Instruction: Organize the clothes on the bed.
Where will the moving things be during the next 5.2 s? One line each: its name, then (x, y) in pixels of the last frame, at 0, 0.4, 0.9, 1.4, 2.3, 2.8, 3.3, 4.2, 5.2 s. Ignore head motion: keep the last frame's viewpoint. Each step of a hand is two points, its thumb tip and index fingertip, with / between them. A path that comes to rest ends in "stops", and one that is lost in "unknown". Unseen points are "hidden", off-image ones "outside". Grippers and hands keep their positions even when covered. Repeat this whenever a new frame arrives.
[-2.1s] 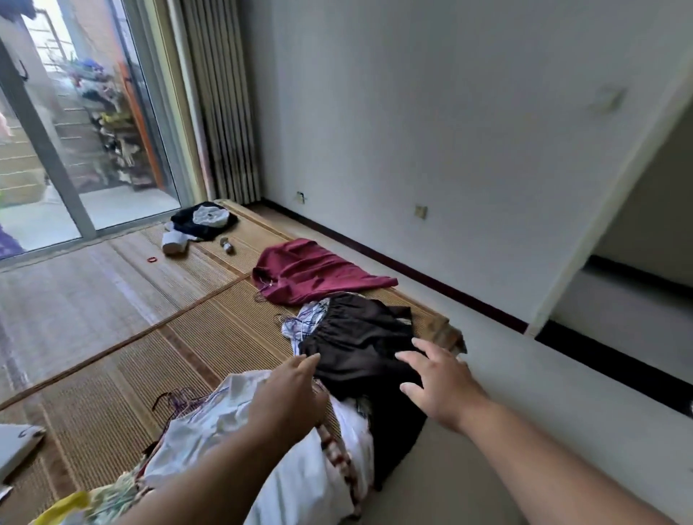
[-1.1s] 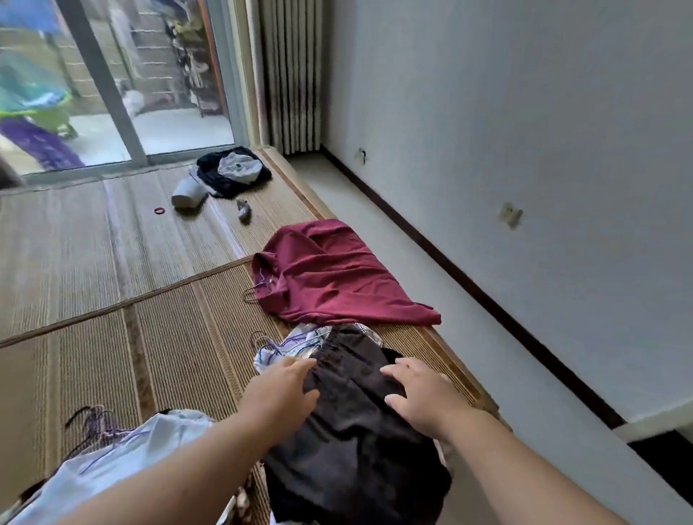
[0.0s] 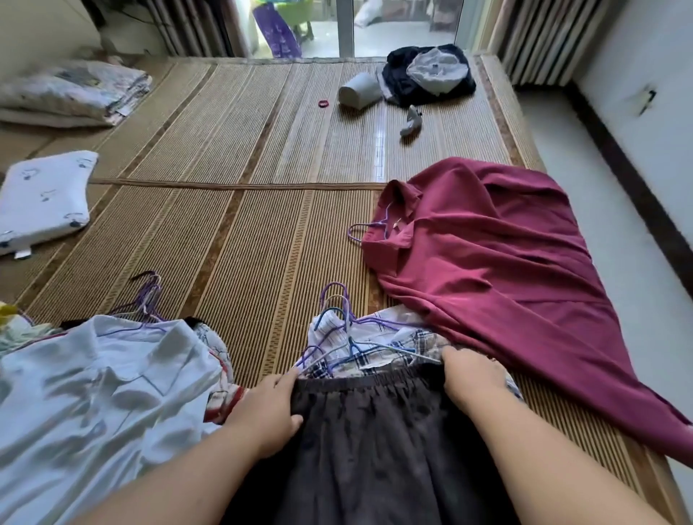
dark brown elastic-waist shorts on hanger: (368, 449) (383, 476) outside hidden hidden outside outside outside outside
left hand: (304, 411)/(297, 363) (282, 397)/(277, 365) outside unknown
right hand: (452, 364)/(441, 343) (489, 405)/(487, 395) outside unknown

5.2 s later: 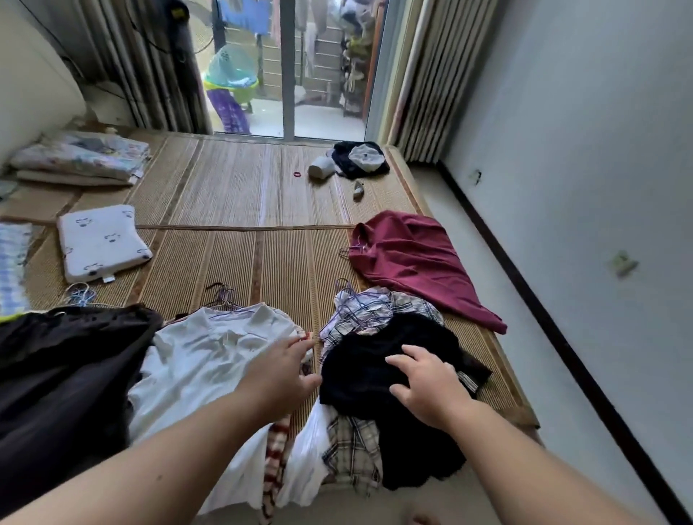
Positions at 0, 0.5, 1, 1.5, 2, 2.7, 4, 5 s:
black T-shirt on hanger: (390, 390) (390, 390) (386, 378) (383, 379) (403, 369) (352, 361) (223, 360) (239, 340)
left hand: (322, 371)/(314, 332) (405, 354)/(389, 336) (367, 341)/(354, 327) (355, 347)/(341, 335) (363, 336)/(364, 341) (262, 312)/(270, 315) (195, 310)/(189, 300) (356, 330)/(347, 317)
right hand: (389, 383)/(384, 352) (466, 334)/(452, 314) (405, 317)/(396, 308) (406, 328)/(405, 321) (430, 315)/(433, 313) (386, 282)/(389, 282) (250, 316)/(252, 297) (395, 307)/(389, 291)

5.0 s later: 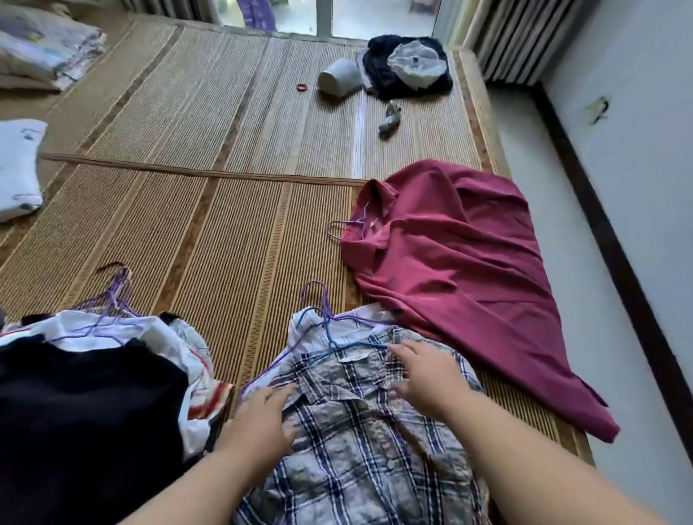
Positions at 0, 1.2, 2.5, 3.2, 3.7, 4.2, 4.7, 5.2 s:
plaid shirt on blue hanger: (363, 444) outside hidden hidden outside outside outside (490, 232)
left hand: (296, 420)/(292, 378) (270, 400)/(289, 402) unknown
right hand: (388, 380)/(386, 337) (534, 416)/(550, 424) unknown

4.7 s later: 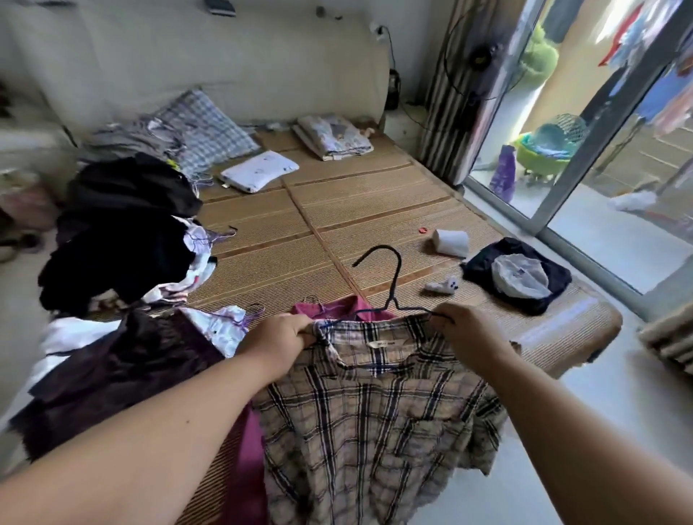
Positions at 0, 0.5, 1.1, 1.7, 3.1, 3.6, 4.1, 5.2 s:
plaid shirt on blue hanger: (374, 428) (335, 358) (332, 345) (290, 338) stops
white shirt with dark stitching on hanger: (217, 327) (217, 327) (217, 327) (217, 327) (181, 338) (128, 312) (87, 238) (143, 209)
dark plum side-striped shorts with purple hanger: (114, 373) (114, 373) (114, 373) (114, 373) (114, 376) (105, 408) (129, 350) (147, 379)
left hand: (301, 333)/(314, 336) (296, 319)/(292, 324) (301, 335)/(292, 313) (209, 365)/(205, 339) (170, 302)/(169, 288) (79, 316)/(82, 313) outside (130, 294)/(133, 282)
right hand: (433, 317)/(429, 325) (365, 308)/(366, 310) (346, 325)/(350, 306) (237, 353)/(240, 332) (165, 316)/(165, 313) (145, 284)/(144, 287) (131, 159)/(127, 163) (175, 118)/(166, 122)

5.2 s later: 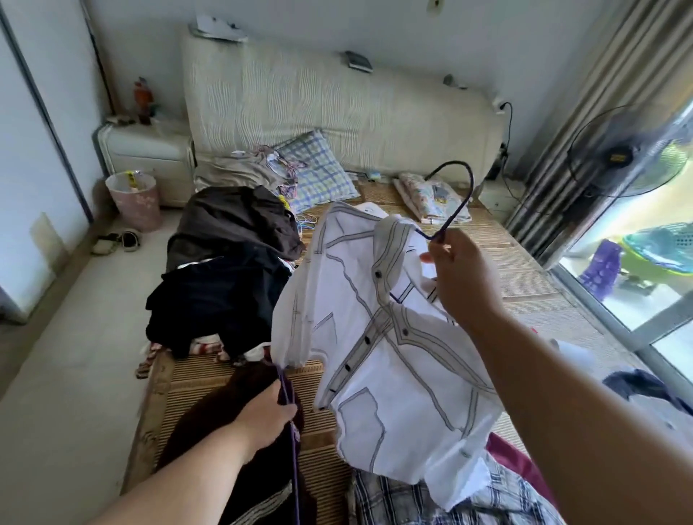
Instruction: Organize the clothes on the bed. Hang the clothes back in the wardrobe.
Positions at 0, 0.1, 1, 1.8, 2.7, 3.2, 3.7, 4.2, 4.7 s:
plaid shirt on blue hanger: (455, 507) (455, 507) (455, 507) (455, 507) (455, 507) (455, 507) (444, 441) (542, 433) outside
white shirt with dark stitching on hanger: (390, 352) (392, 355) outside outside (488, 500) (476, 488) (484, 477) (547, 470) outside
magenta collared shirt on hanger: (518, 463) (518, 463) (518, 463) (518, 463) (518, 463) (511, 406) (507, 408) (573, 410) (546, 332)
dark plum side-striped shorts with purple hanger: (238, 460) (254, 463) (254, 463) (254, 463) (254, 463) (254, 463) (254, 463) (254, 463) hidden
left hand: (296, 406)/(290, 381) (312, 378)/(305, 346) outside outside (437, 444)/(438, 458) (446, 422)/(426, 410) (445, 419)/(439, 418) (492, 392)/(496, 401) outside
right hand: (436, 240)/(426, 242) (439, 248)/(430, 250) outside outside (507, 453)/(498, 451) (469, 424)/(463, 406) (470, 429)/(460, 423) (539, 424)/(539, 418) outside

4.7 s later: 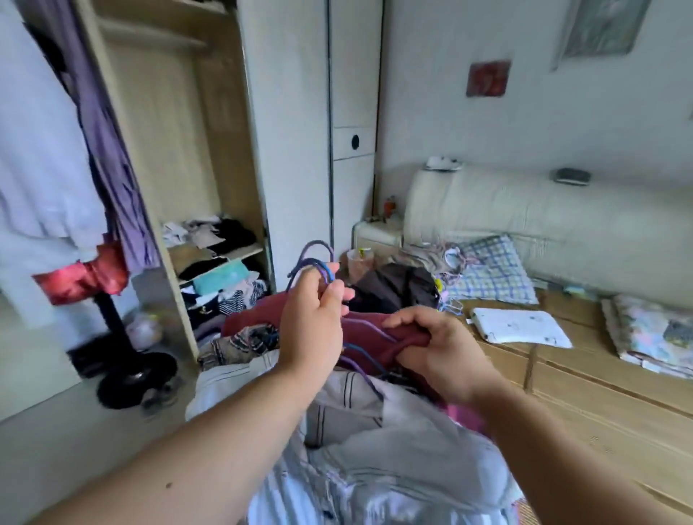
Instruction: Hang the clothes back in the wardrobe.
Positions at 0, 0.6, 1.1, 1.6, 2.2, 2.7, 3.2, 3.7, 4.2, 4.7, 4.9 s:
plaid shirt on blue hanger: (238, 346) outside outside outside hidden hidden hidden hidden hidden (243, 108) (241, 103)
white shirt with dark stitching on hanger: (363, 455) (90, 321) outside outside (87, 194) (115, 164) (187, 137) (218, 120) (217, 104) (213, 94) (213, 89)
magenta collared shirt on hanger: (374, 336) (91, 178) outside outside (86, 158) (117, 135) (183, 108) (209, 92) (209, 77) (203, 58) (203, 55)
left hand: (333, 280)/(343, 271) (47, 100)/(43, 92) outside outside (103, 121)/(96, 124) (128, 105)/(124, 105) (185, 81)/(187, 78) (210, 68)/(212, 64) (210, 58)/(210, 54) (205, 39)/(201, 32) (204, 37)/(200, 27)
right hand: (405, 364)/(386, 338) (118, 180)/(84, 140) outside (14, 175)/(12, 178) (104, 164)/(106, 167) (129, 141)/(129, 145) (188, 105)/(193, 111) (212, 91)/(215, 92) (216, 84)/(215, 80) (210, 60)/(210, 59) (210, 57)/(210, 56)

